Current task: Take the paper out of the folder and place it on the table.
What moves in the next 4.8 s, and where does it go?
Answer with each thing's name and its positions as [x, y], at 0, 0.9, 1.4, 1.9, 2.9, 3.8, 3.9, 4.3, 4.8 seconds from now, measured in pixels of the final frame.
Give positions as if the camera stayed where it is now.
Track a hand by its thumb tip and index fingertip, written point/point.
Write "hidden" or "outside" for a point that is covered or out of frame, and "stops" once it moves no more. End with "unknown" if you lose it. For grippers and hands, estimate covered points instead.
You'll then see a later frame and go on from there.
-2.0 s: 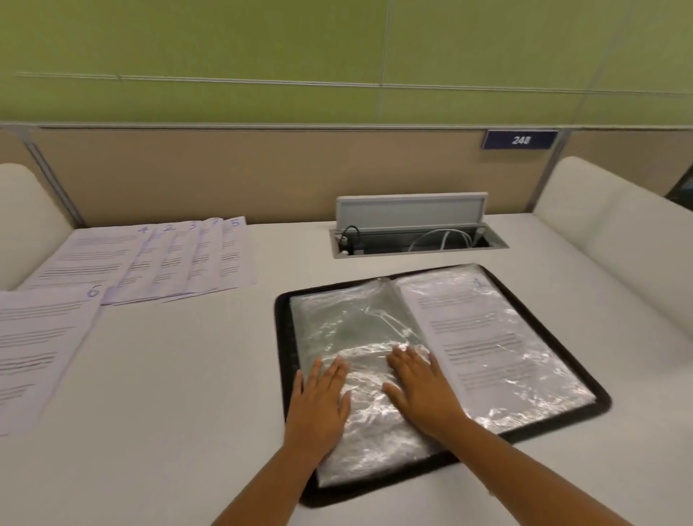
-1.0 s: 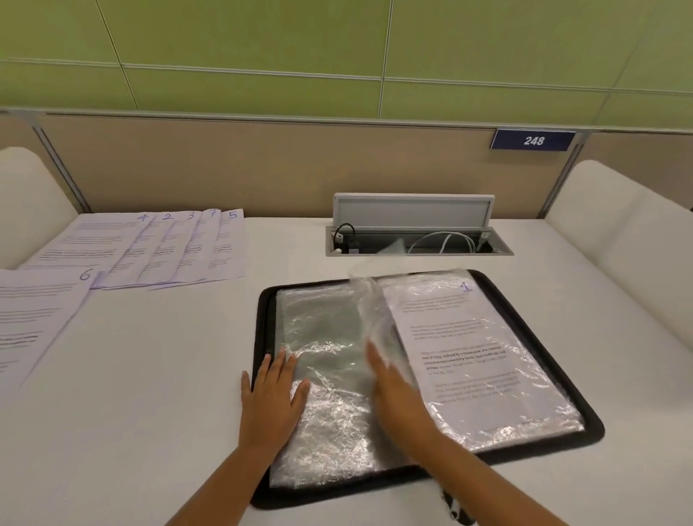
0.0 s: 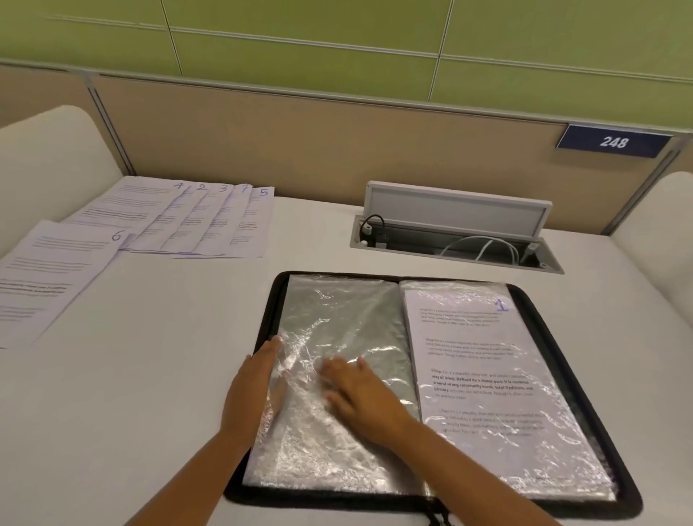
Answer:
printed sheet marked 1: [493, 382] [493, 382] [479, 383] [468, 355] [440, 203] [99, 226] [168, 245] [107, 267] [94, 270]
left hand: [304, 366]/[298, 338] [278, 378]/[287, 348] [277, 380]/[285, 347] [280, 373]/[285, 348] [287, 368]/[288, 343] [149, 340]/[153, 342] [117, 342]/[126, 343] [74, 348]/[85, 344] [33, 361]/[17, 350]
right hand: [320, 389]/[315, 360] [439, 292]/[434, 276] [439, 308]/[440, 292] [421, 278]/[426, 282] [424, 141]/[414, 133] [160, 149]/[149, 114] [168, 181]/[168, 138] [195, 333]/[217, 315] [197, 317]/[202, 299]

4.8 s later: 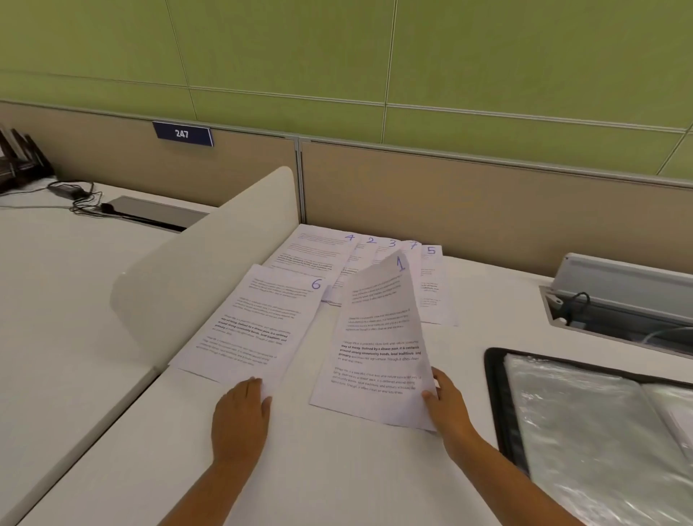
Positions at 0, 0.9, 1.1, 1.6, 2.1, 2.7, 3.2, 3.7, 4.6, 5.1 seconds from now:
printed sheet marked 1: [377, 342] [361, 326] [353, 330] [324, 340] [327, 348] [318, 351] [317, 348] [313, 353] [308, 354] [305, 345]
left hand: [266, 408]/[254, 395] [241, 381]/[243, 389] [238, 385]/[239, 389] [239, 391]/[237, 385] [258, 379]/[253, 377] [260, 380]/[244, 358] [259, 380]/[253, 369] [259, 377]/[252, 366] [261, 380]/[258, 369] [269, 382]/[266, 370]
right hand: [426, 391]/[423, 369] [389, 379]/[394, 361] [381, 385]/[387, 366] [359, 386]/[366, 368] [348, 371]/[338, 369] [334, 360]/[339, 357] [335, 360]/[336, 346] [329, 363]/[329, 352] [308, 375]/[317, 371] [309, 381]/[318, 368]

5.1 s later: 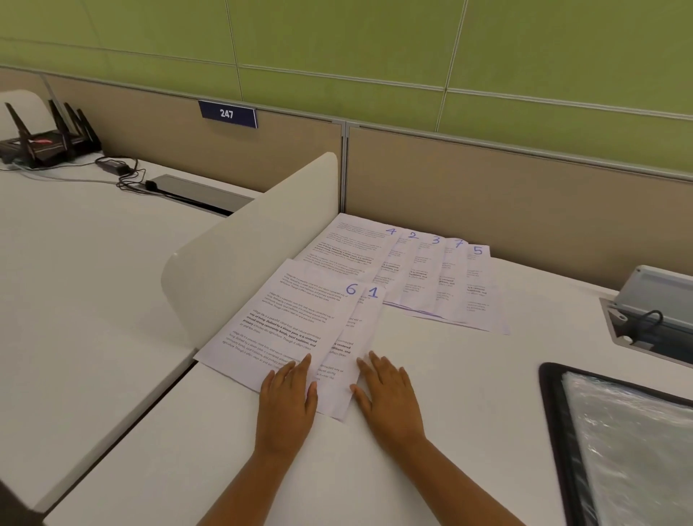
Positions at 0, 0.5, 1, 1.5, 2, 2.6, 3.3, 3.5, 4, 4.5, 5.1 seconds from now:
left hand: [314, 378]/[308, 364] [366, 420]/[358, 398] [603, 502]/[580, 468] [643, 506]/[586, 454] [643, 507]/[586, 450] [632, 496]/[611, 444] [636, 489]/[593, 434] [636, 488]/[604, 438] [635, 492]/[589, 434] stops
right hand: [355, 381]/[360, 366] [385, 457]/[384, 457] [626, 516]/[591, 499] outside outside outside outside outside outside outside outside

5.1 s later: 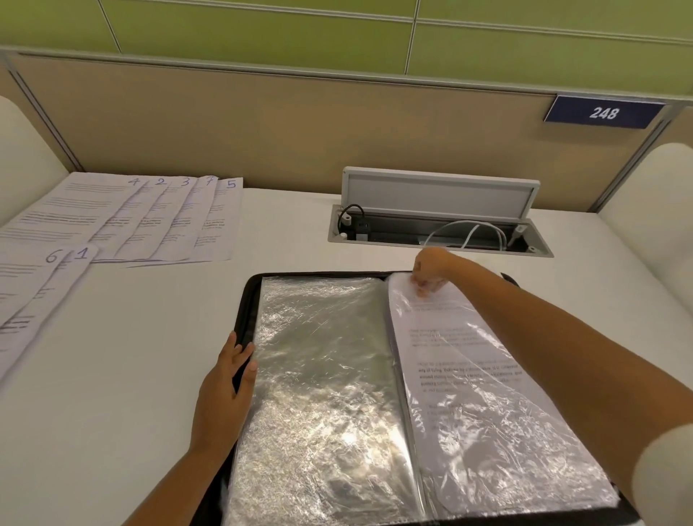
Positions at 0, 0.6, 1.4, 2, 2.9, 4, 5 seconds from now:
printed sheet marked 8: [471, 369] [383, 199] [159, 280] [133, 330] [147, 336] [99, 307] [58, 329]
left hand: [255, 363]/[238, 329] [257, 363]/[216, 322] [110, 362]/[119, 350] [75, 386]/[82, 386] outside/[3, 362] outside outside
right hand: [416, 284]/[423, 282] [357, 136]/[359, 141] [133, 189]/[123, 143] [216, 363]/[221, 348] [203, 371]/[210, 353] [157, 347]/[168, 329] [98, 356]/[114, 344]

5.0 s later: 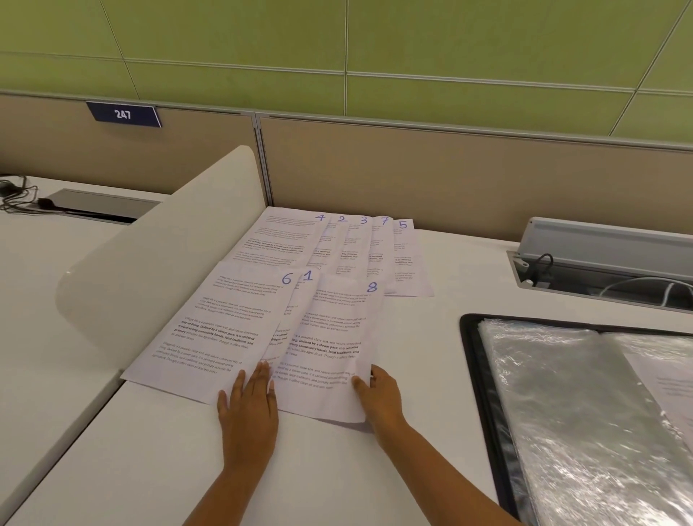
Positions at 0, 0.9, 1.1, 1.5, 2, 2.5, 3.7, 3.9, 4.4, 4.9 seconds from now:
printed sheet marked 1: [286, 328] [272, 328] [287, 333] [292, 338] [290, 349] [298, 367] [280, 363] stops
printed sheet marked 8: [328, 347] [315, 341] [319, 347] [323, 346] [325, 356] [333, 372] [314, 372] stops
printed sheet marked 6: [217, 330] [213, 331] [218, 334] [220, 336] [220, 349] [224, 363] [217, 341] stops
left hand: [266, 378]/[258, 377] [258, 375]/[254, 363] [272, 375]/[272, 365] [285, 379]/[276, 379] [289, 396]/[276, 410] [271, 410]/[260, 407] [255, 410]/[252, 417] [260, 410]/[252, 413] [273, 415]/[257, 390] [380, 404]/[357, 368]
right hand: [357, 376]/[359, 366] [347, 373]/[347, 356] [336, 372]/[336, 356] [332, 371]/[335, 357] [323, 388]/[330, 370] [322, 408]/[333, 383] [313, 407]/[325, 407] [312, 407]/[321, 407] [324, 416]/[328, 364] [404, 424]/[395, 369]

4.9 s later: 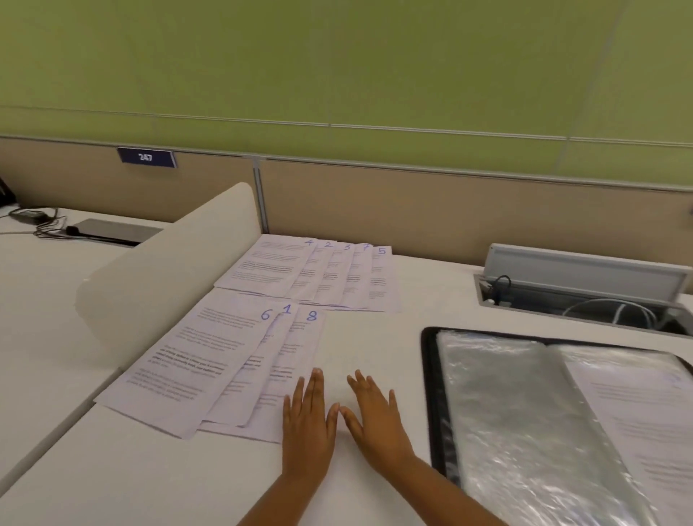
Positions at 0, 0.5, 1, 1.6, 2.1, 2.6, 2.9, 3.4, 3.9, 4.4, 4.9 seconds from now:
clear plastic sleeve: [639, 423] [639, 423] [639, 423] [658, 455] [499, 420] [517, 440] stops
left hand: [337, 396]/[320, 366] [473, 423]/[449, 388] [472, 438]/[447, 398] [489, 449]/[448, 399] [485, 446]/[448, 399] [477, 441]/[445, 398] [477, 439]/[445, 399] [459, 427]/[441, 401] [458, 422]/[442, 401] [457, 422]/[444, 403] [467, 422]/[445, 403]
right hand: [351, 408]/[355, 369] [527, 425]/[528, 396] outside outside [517, 482]/[505, 426] [581, 435]/[579, 398] [584, 458]/[567, 424] [582, 457]/[566, 424] [575, 455]/[562, 429] [569, 387]/[574, 358] [590, 369]/[571, 350]

